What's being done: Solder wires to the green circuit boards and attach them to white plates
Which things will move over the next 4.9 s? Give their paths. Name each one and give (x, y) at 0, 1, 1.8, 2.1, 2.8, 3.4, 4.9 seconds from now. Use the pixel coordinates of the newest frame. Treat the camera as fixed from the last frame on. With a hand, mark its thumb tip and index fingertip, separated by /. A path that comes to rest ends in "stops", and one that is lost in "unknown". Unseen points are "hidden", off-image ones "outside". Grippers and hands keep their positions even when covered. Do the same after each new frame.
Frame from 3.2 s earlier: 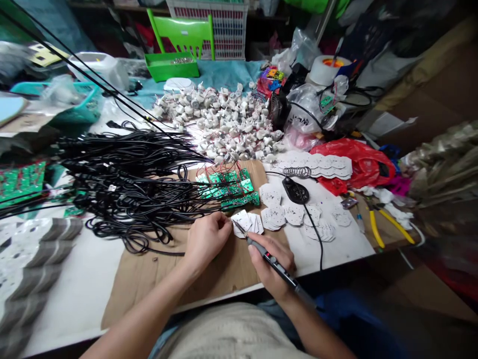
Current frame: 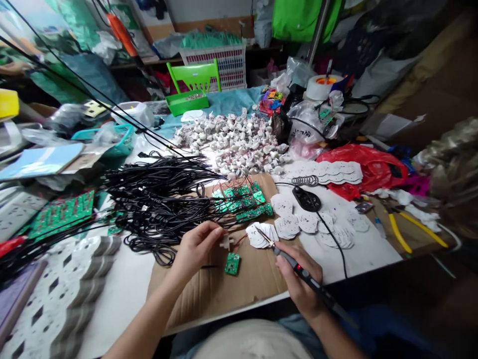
gray soldering iron: (298, 268) (299, 268) (290, 271) (288, 270) (292, 270) (295, 269) (290, 265)
left hand: (223, 228)/(222, 235) (234, 236)/(233, 241) (240, 239)/(238, 246) (241, 240)/(238, 248) (241, 240)/(238, 247) (241, 238)/(242, 245) (242, 240)/(239, 249)
right hand: (282, 257)/(276, 246) (284, 257)/(277, 245) (275, 263)/(268, 250) (273, 262)/(266, 250) (276, 261)/(268, 249) (280, 258)/(272, 247) (274, 257)/(266, 246)

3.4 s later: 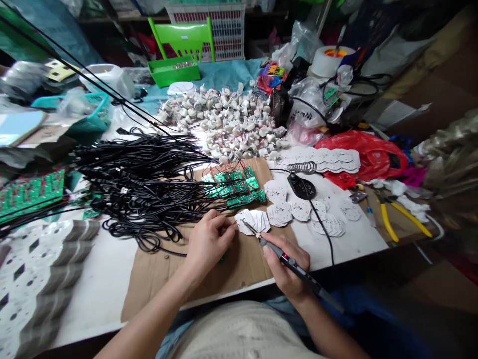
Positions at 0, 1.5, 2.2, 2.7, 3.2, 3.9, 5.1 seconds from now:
gray soldering iron: (285, 258) (280, 254) (292, 258) (292, 259) (292, 260) (336, 224) (316, 224)
green circuit board with cable: (223, 256) (223, 256) (211, 281) stops
green circuit board with cable: hidden hidden hidden hidden hidden (229, 238) (220, 249)
white octagonal plate: (245, 222) (245, 222) (244, 248) stops
left hand: (231, 225)/(231, 232) (231, 227)/(228, 236) (232, 249)/(229, 252) (223, 232)/(229, 224) (225, 217)/(224, 216) (232, 220)/(222, 230) (239, 222)/(235, 228)
right hand: (270, 247)/(262, 236) (264, 246)/(256, 235) (276, 249)/(271, 235) (275, 248)/(271, 234) (277, 248)/(271, 235) (320, 206)/(315, 197) (306, 206)/(302, 195)

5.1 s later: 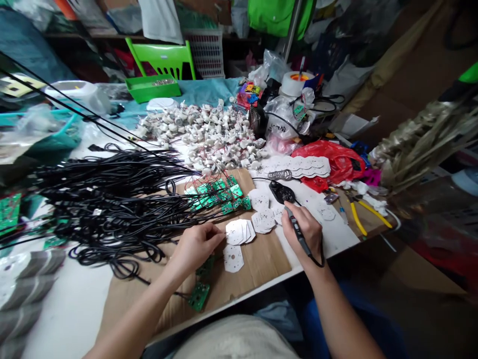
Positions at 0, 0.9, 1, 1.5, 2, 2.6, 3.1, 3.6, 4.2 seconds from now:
gray soldering iron: (297, 228) (264, 269) (262, 268) (258, 273) (267, 268) (266, 269) (256, 260) stops
white octagonal plate: (236, 232) (236, 232) (236, 232) (236, 232) (230, 236) (225, 234) stops
left hand: (224, 234)/(222, 240) (221, 233)/(220, 240) (221, 233)/(220, 240) (222, 232)/(220, 239) (216, 236)/(215, 243) (215, 235)/(215, 239) stops
right hand: (286, 212)/(283, 202) (249, 259)/(243, 246) (247, 259)/(241, 246) (244, 261)/(237, 249) (252, 258)/(246, 245) (251, 258)/(244, 246) (240, 250)/(232, 240) stops

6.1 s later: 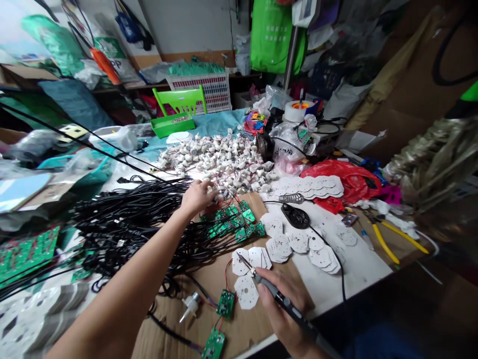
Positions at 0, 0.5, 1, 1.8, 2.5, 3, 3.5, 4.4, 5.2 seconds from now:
gray soldering iron: (282, 298) (282, 297) (288, 302) (285, 301) (278, 298) (275, 298) (273, 299) (279, 300) (295, 297)
green circuit board with cable: (214, 345) (214, 345) (214, 345) (214, 345) (214, 345) (214, 345) (214, 345) (214, 345) outside
white octagonal plate: (246, 292) (246, 292) (246, 292) (246, 292) (246, 292) (246, 292) (246, 292) (246, 292) (248, 321)
white octagonal plate: (241, 262) (241, 262) (241, 262) (241, 262) (241, 262) (241, 262) (241, 262) (241, 262) (254, 296)
small white motor with wires: hidden (209, 190) (207, 249) (215, 267) hidden hidden hidden hidden hidden
left hand: (216, 192)/(213, 189) (209, 190)/(210, 184) (213, 236)/(214, 238) (228, 261)/(227, 268) (228, 264)/(228, 269) (227, 264)/(227, 269) (227, 265)/(227, 270) (227, 264)/(227, 269) (240, 285)/(236, 297)
right hand: (264, 286)/(256, 272) (264, 286)/(256, 273) (269, 287)/(261, 273) (268, 287)/(261, 273) (262, 289)/(255, 275) (258, 288)/(250, 276) (258, 289)/(250, 277) (262, 289)/(254, 276) (274, 283)/(267, 268)

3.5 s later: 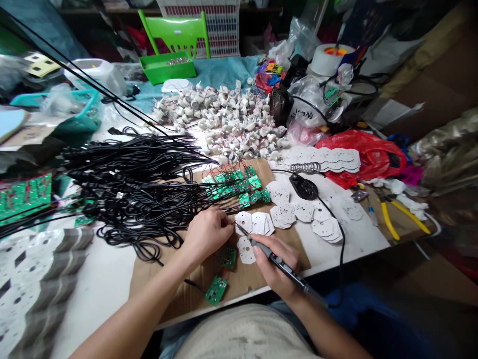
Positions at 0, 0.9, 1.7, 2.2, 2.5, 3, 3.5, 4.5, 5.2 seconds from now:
gray soldering iron: (274, 258) (280, 259) (295, 258) (328, 249) (340, 231) (331, 225) (327, 222) (301, 269) (300, 265)
green circuit board with cable: (217, 290) (217, 290) (210, 310) stops
green circuit board with cable: hidden hidden hidden hidden hidden (249, 225) (252, 229) (233, 246) (232, 253)
white octagonal plate: (246, 250) (246, 250) (246, 272) stops
white octagonal plate: (243, 223) (243, 223) (252, 254) (250, 248) stops
left hand: (228, 225)/(227, 230) (228, 225)/(228, 229) (241, 243)/(236, 253) (235, 222)/(238, 210) (239, 216)/(244, 201) (248, 214)/(240, 216) (258, 211)/(248, 210) (247, 222)/(239, 231) (246, 231)/(244, 233)
right hand: (259, 248)/(252, 238) (264, 249)/(257, 237) (276, 245)/(270, 231) (308, 232)/(306, 219) (322, 213)/(320, 202) (318, 206)/(315, 195) (315, 205)/(312, 195) (284, 255)/(278, 241) (284, 253)/(278, 241)

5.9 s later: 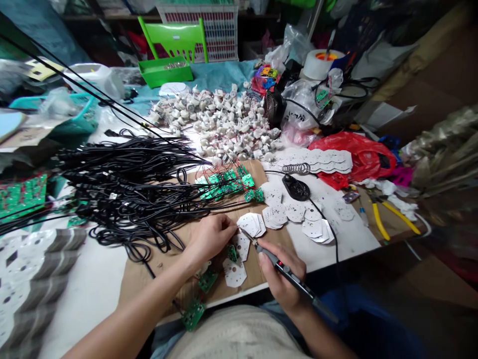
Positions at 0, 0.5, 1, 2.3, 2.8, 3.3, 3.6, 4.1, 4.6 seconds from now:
gray soldering iron: (281, 265) (275, 269) (281, 266) (276, 263) (275, 260) (272, 266) stops

